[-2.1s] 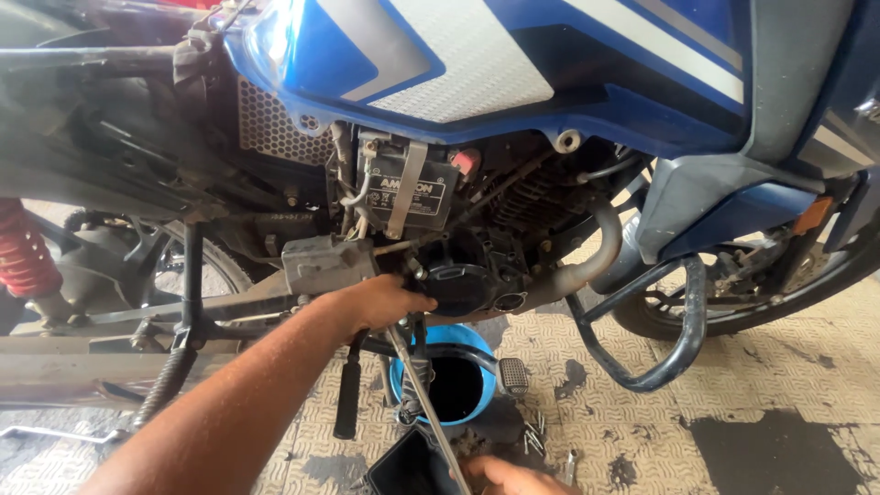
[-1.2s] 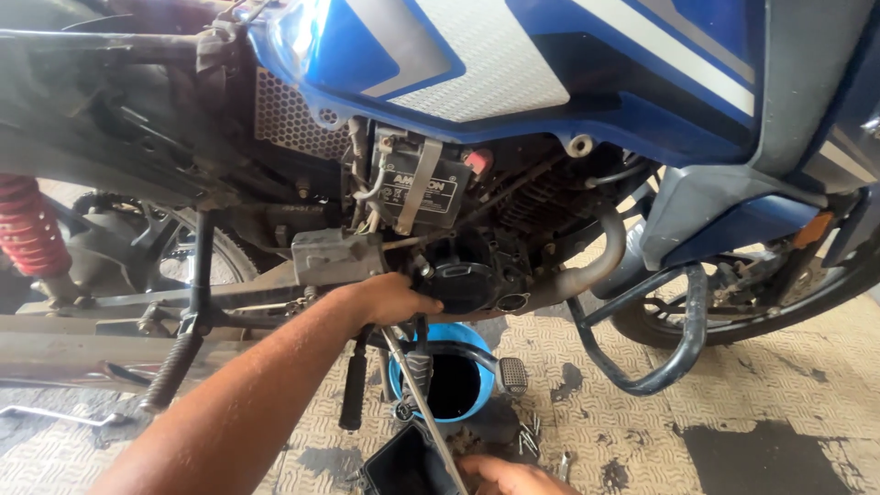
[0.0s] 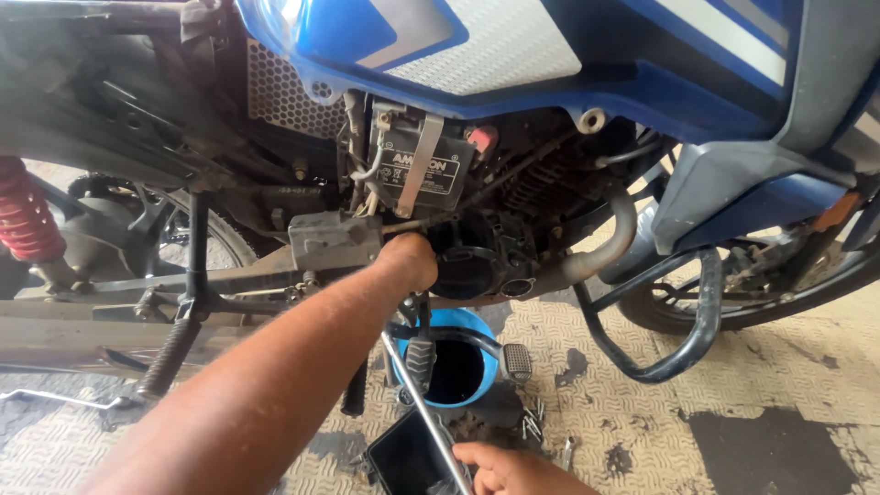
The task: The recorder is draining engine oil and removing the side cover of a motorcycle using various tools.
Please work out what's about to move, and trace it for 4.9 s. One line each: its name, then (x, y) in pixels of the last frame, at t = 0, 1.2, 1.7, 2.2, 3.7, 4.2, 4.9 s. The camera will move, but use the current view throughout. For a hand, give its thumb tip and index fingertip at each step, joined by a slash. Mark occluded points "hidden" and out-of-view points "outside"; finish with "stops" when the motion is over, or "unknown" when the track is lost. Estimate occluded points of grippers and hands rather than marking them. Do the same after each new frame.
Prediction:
left hand: (426, 266)/(423, 265) (316, 275)/(321, 281) (357, 286)/(358, 290) (385, 327)/(391, 334) (386, 299)/(410, 295) (386, 301)/(413, 303) (392, 307)/(399, 312)

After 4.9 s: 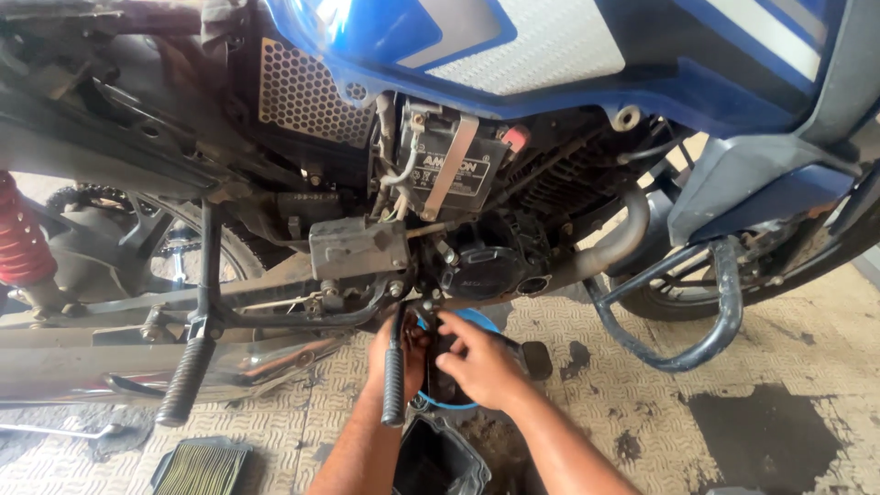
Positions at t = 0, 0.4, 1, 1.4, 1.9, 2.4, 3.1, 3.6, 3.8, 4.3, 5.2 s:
silver ring spanner: (619, 475) (619, 475) (628, 462) (620, 449) (642, 460) (589, 376) (517, 349) (471, 340) (468, 344) (469, 350) (473, 285)
left hand: (402, 309)/(409, 314) (396, 314)/(410, 318) (441, 283)/(439, 298) (426, 310)/(428, 304) (428, 297)/(424, 282) (440, 314)/(439, 298) (432, 304)/(434, 307) (423, 306)/(427, 305) stops
right hand: (446, 362)/(446, 314) (603, 413)/(601, 407) (577, 491)/(587, 485) (584, 476)/(595, 477) (627, 462)/(633, 463) (555, 426)/(552, 429) (490, 394)/(476, 383) (431, 371)/(427, 357) (429, 372)/(429, 359) (448, 348)/(421, 369) (471, 323)/(485, 342)

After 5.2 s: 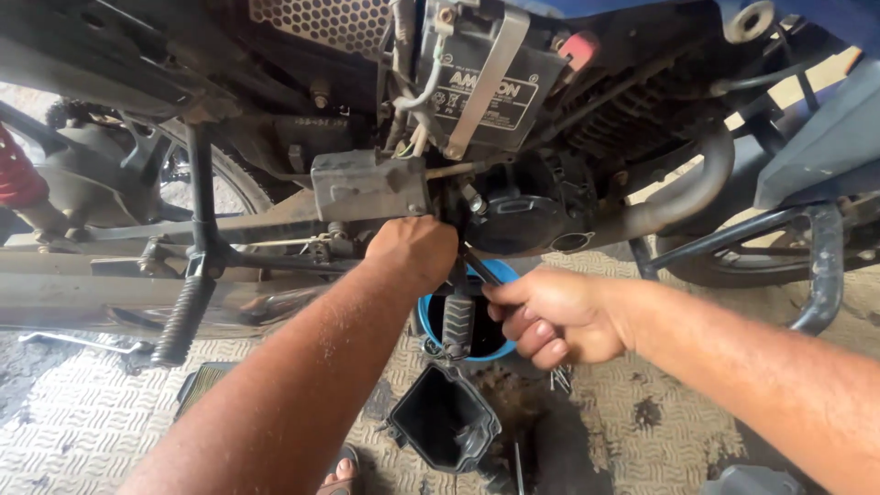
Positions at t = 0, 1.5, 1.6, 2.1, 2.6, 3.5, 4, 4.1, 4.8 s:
silver ring spanner: (492, 281) (484, 295) (493, 282) (449, 320) (497, 289) (496, 290) (487, 304) (478, 305) (467, 321)
right hand: (485, 291)/(499, 315) (464, 310)/(475, 322) (486, 292)/(484, 308) (424, 334)/(430, 336) (494, 298)/(486, 308) (501, 289)/(502, 298) (491, 300)/(500, 317) (494, 298)/(506, 313) (458, 333)/(449, 330)

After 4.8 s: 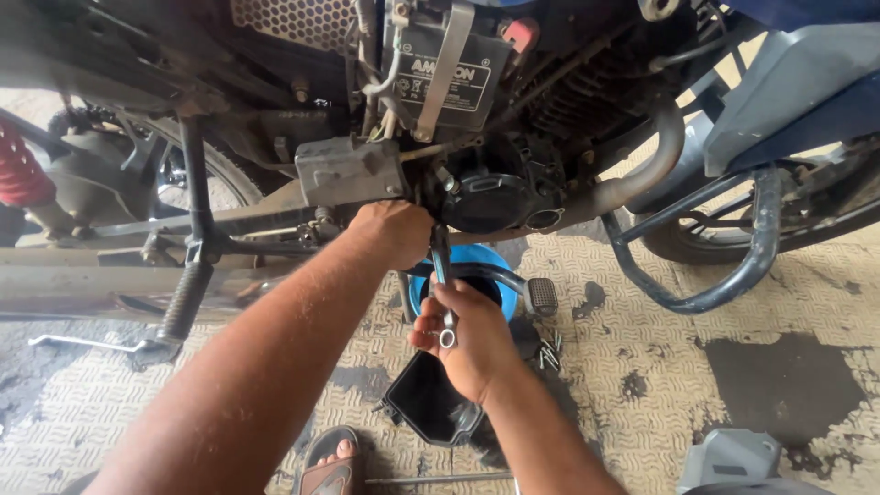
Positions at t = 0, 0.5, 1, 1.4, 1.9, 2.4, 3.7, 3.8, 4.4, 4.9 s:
silver ring spanner: (443, 281) (442, 274) (484, 229) (455, 253) (420, 299) (485, 223) (400, 304) (400, 302) (462, 250) (442, 290)
right hand: (434, 290)/(428, 290) (456, 280)/(445, 279) (475, 210)/(472, 220) (446, 251)/(446, 263) (393, 328)/(410, 305) (475, 218)/(474, 240) (387, 329)/(394, 305) (385, 329)/(390, 301) (458, 246)/(451, 256) (429, 290)/(437, 278)

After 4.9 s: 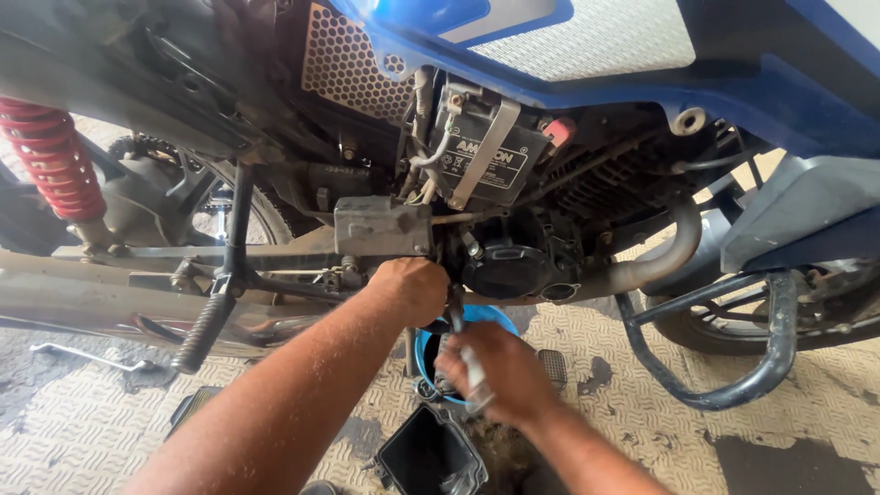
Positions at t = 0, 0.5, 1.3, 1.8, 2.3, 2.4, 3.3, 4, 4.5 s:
silver ring spanner: (466, 353) (448, 363) (624, 360) (606, 363) (609, 368) (608, 369) (602, 368) (580, 370) (552, 365)
left hand: (432, 304)/(431, 297) (430, 302)/(428, 298) (449, 286)/(447, 289) (447, 284)/(447, 288) (444, 288)/(445, 291) (446, 288)/(445, 290) (448, 294)/(447, 294) (448, 288)/(448, 295) (449, 285)/(449, 290)
right hand: (453, 352)/(462, 340) (423, 380)/(440, 354) (591, 353)/(593, 356) (575, 360)/(577, 365) (575, 364)/(581, 369) (576, 367)/(581, 371) (572, 370)/(581, 371) (556, 375)/(559, 377) (534, 370)/(541, 373)

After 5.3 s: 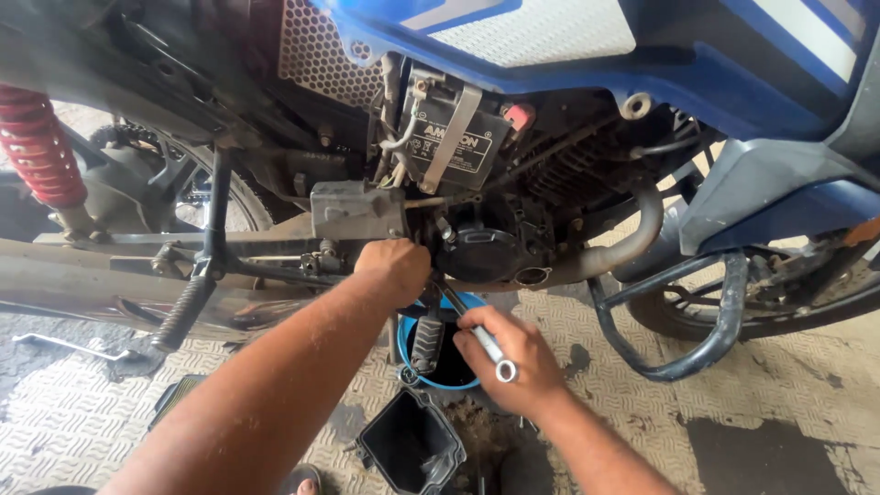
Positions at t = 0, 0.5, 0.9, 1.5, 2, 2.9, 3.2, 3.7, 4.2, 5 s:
silver ring spanner: (476, 327) (413, 340) (406, 342) (406, 340) (467, 291) (404, 338) (449, 303) (473, 284) (460, 288) (454, 302)
right hand: (459, 336)/(464, 326) (393, 352)/(410, 317) (393, 336)/(405, 324) (387, 352)/(403, 328) (461, 279)/(451, 297) (388, 337)/(401, 330) (433, 293)/(433, 308) (470, 266)/(457, 284) (441, 291)/(433, 291) (449, 283)/(434, 301)

